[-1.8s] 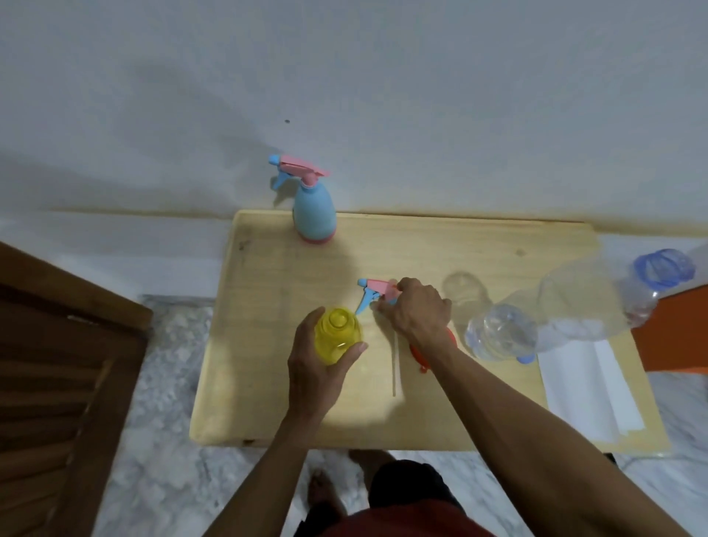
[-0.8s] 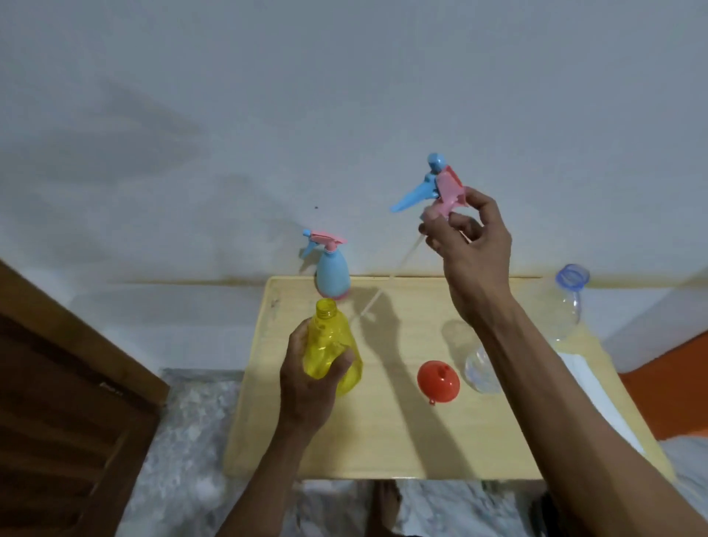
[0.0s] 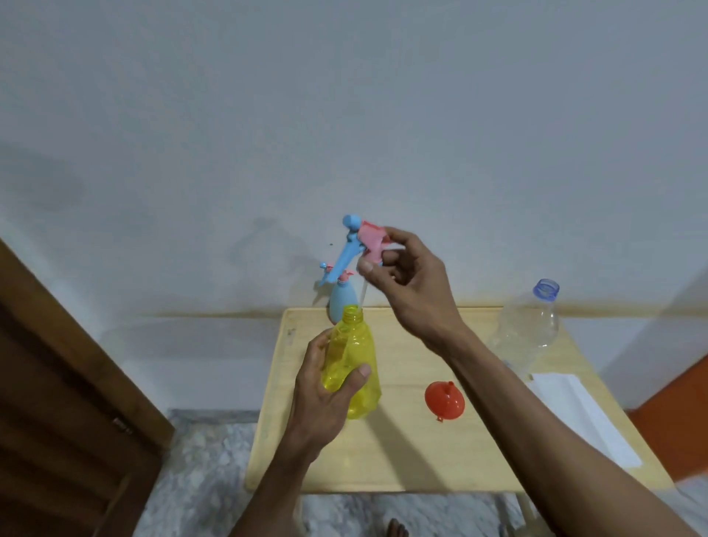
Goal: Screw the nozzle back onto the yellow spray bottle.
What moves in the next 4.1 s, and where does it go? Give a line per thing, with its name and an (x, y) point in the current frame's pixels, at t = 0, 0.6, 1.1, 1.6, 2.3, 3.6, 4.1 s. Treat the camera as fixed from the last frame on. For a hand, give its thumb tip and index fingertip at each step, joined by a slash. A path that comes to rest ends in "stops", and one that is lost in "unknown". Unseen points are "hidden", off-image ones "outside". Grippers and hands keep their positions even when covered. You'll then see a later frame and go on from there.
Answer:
yellow spray bottle: (352, 363) (355, 351) (353, 338) (356, 332) (359, 328) (367, 329) (367, 334)
pink and blue spray nozzle: (367, 240) (349, 269) (341, 250) (347, 240) (367, 233) (368, 235) (373, 241)
left hand: (368, 366)/(342, 331) (368, 345)/(346, 313) (364, 333)/(341, 298) (365, 322)/(346, 291) (364, 309)/(353, 284) (374, 318)/(358, 289) (378, 324)/(357, 294)
right hand: (364, 266)/(376, 237) (351, 291)/(355, 257) (345, 276)/(344, 268) (353, 269)/(346, 265) (353, 262)/(352, 256) (364, 240)/(368, 224) (366, 232)/(361, 251)

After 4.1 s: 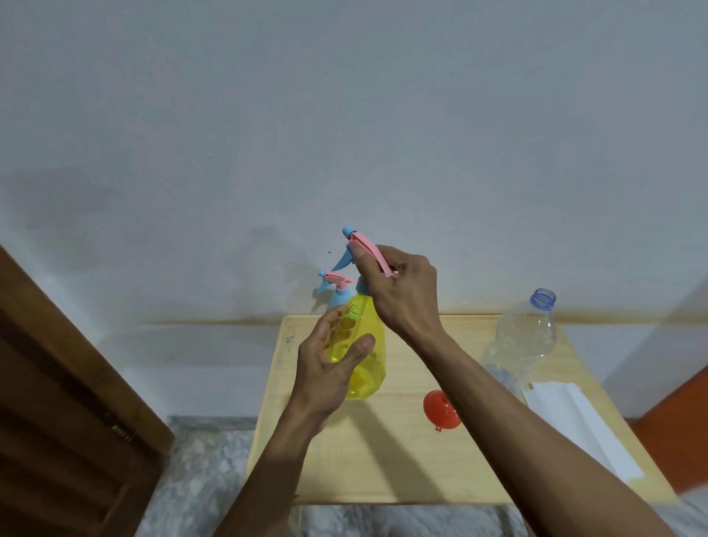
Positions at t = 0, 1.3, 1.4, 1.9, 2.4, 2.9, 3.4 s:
yellow spray bottle: (361, 345) outside outside outside outside outside outside
pink and blue spray nozzle: (367, 252) outside outside outside outside outside outside
left hand: (372, 335)/(352, 305) outside outside outside outside outside outside
right hand: (360, 244)/(356, 262) (614, 521)/(584, 528) outside outside outside outside outside

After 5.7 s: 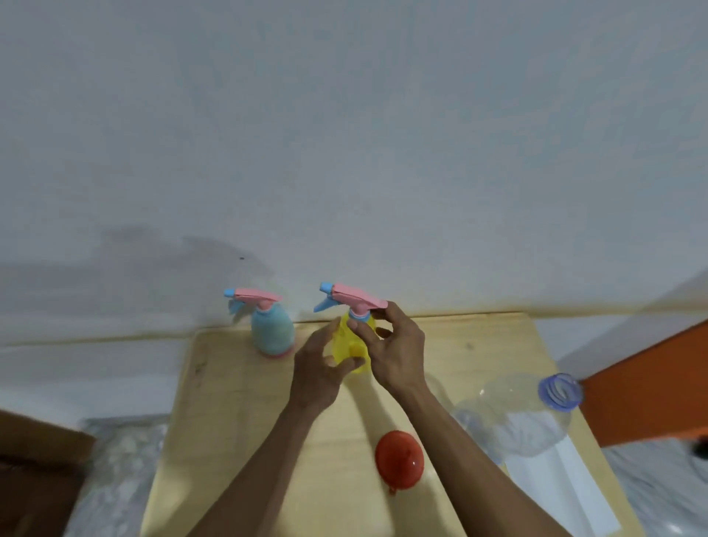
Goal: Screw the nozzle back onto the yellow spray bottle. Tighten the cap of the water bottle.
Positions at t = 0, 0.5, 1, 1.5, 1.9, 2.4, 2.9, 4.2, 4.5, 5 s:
yellow spray bottle: (352, 345) (339, 327) (341, 328) (348, 327) stops
pink and blue spray nozzle: (353, 299) (343, 288) stops
clear plastic water bottle: (512, 419) (512, 419) (512, 419) (512, 419) (512, 419) (512, 419) (510, 429) (514, 436) stops
blue bottle cap: (493, 461) (493, 461) (493, 461) (493, 461) (493, 461) (494, 463) (548, 386) (548, 378) (552, 382) (555, 382)
left hand: (365, 361)/(345, 325) (348, 343)/(340, 316) (353, 343)/(336, 311) (338, 401)/(316, 371) (473, 455)/(428, 395) (572, 441)/(492, 373) (539, 439)/(492, 382) (545, 441)/(493, 381) (550, 442)/(492, 379) (543, 441)/(489, 380)
right hand: (352, 320)/(362, 305) (343, 306)/(350, 295) (353, 309)/(360, 291) (368, 432)/(364, 414) (519, 493)/(515, 493) (498, 464)/(493, 462) (549, 391)/(544, 371) (546, 397)/(543, 368) (557, 395)/(535, 379) (559, 405)/(527, 372)

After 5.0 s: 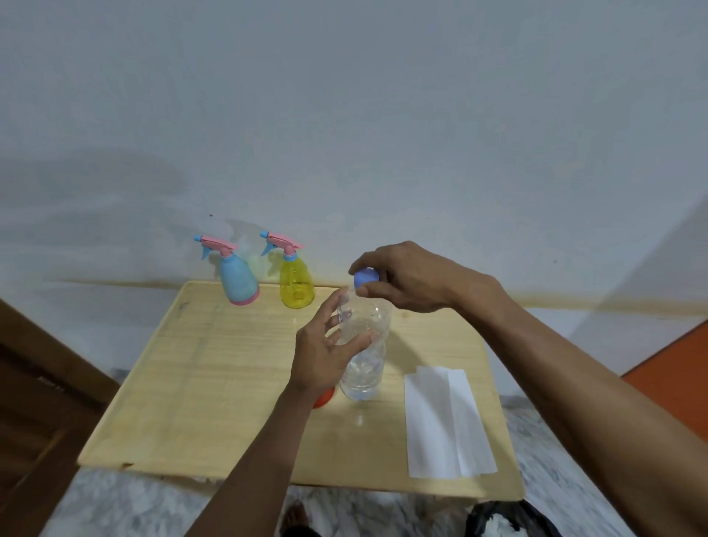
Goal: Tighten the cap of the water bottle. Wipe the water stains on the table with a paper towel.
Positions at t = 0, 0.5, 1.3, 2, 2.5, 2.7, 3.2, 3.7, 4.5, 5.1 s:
clear plastic water bottle: (364, 338) (363, 338) (360, 331) (392, 283) (414, 247) (414, 246) (414, 244) (409, 247) stops
blue bottle cap: (366, 278) (367, 278) (368, 285) (413, 228) (430, 201) (428, 202) (426, 199) (420, 196) stops
red funnel: (323, 395) (323, 395) (318, 388) (326, 334) (358, 301) stops
left hand: (372, 335)/(343, 290) (370, 342)/(343, 288) (318, 379)/(314, 372) (322, 324)/(318, 315) (360, 289)/(355, 285) (363, 291)/(362, 285) (365, 295)/(360, 286) (349, 314)/(341, 298) (417, 397)/(424, 380) (446, 399)/(447, 403)
right hand: (356, 287)/(355, 275) (356, 294)/(361, 261) (342, 330)/(374, 275) (378, 269)/(420, 217) (401, 237)/(436, 193) (402, 237)/(435, 194) (398, 236)/(434, 191) (414, 275)/(457, 245) (451, 436)/(463, 436) (453, 437)/(456, 440)

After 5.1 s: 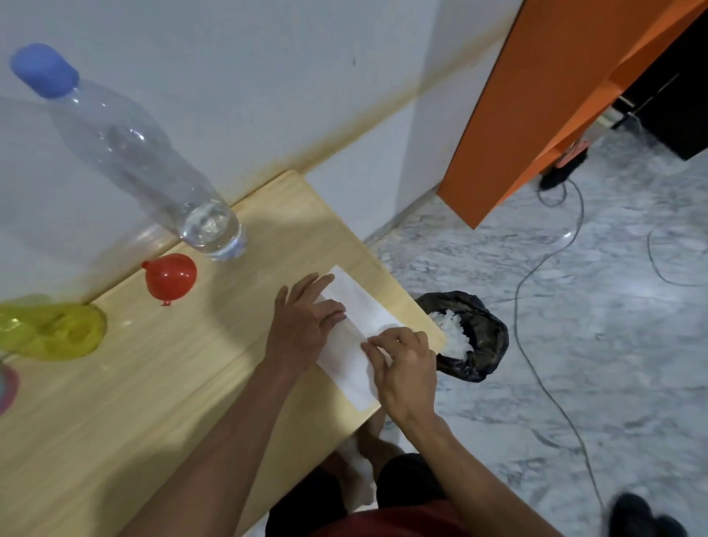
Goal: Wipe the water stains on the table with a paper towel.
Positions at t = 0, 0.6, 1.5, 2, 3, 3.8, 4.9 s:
white paper towel: (350, 345) (279, 359) (210, 354) (232, 336) (191, 347) (95, 409) (29, 536)
left hand: (337, 316)/(341, 318) (250, 317)/(247, 320) (178, 331)/(189, 321) (214, 340)/(220, 318) (167, 349)/(181, 323) (64, 422)/(76, 389) outside
right hand: (366, 347)/(370, 347) (321, 339)/(315, 346) (252, 355)/(239, 338) (237, 351)/(248, 324) (192, 368)/(211, 334) (106, 434)/(104, 393) (35, 532)/(12, 519)

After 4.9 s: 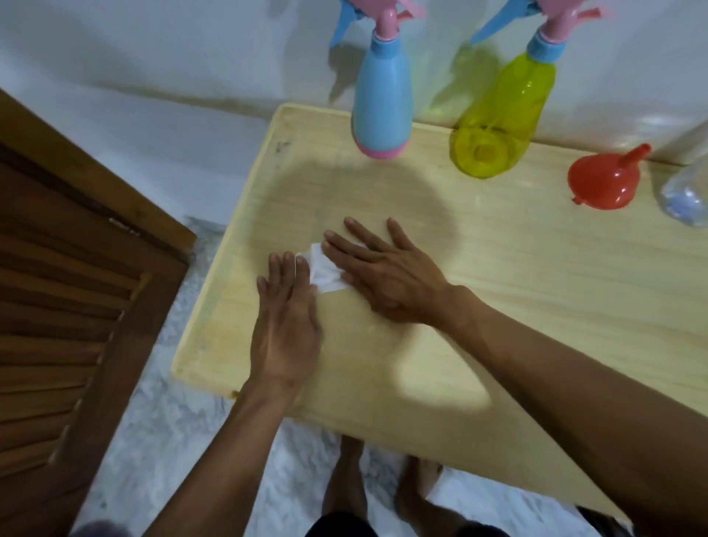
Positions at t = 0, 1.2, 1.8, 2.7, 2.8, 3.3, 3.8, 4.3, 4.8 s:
white paper towel: (323, 268) (557, 336) (534, 383) (316, 349) (316, 358) (363, 412) (485, 448) (621, 474) outside
left hand: (303, 293)/(294, 261) (539, 380)/(533, 335) (494, 386)/(503, 353) (288, 374)/(297, 334) (289, 385)/(296, 344) (337, 444)/(338, 393) (466, 486)/(450, 425) (599, 503)/(579, 449) outside
right hand: (350, 273)/(326, 243) (592, 350)/(566, 306) (541, 417)/(563, 373) (342, 387)/(340, 334) (349, 393)/(343, 342) (401, 443)/(381, 384) (526, 473)/(503, 417) (666, 516)/(639, 450) outside

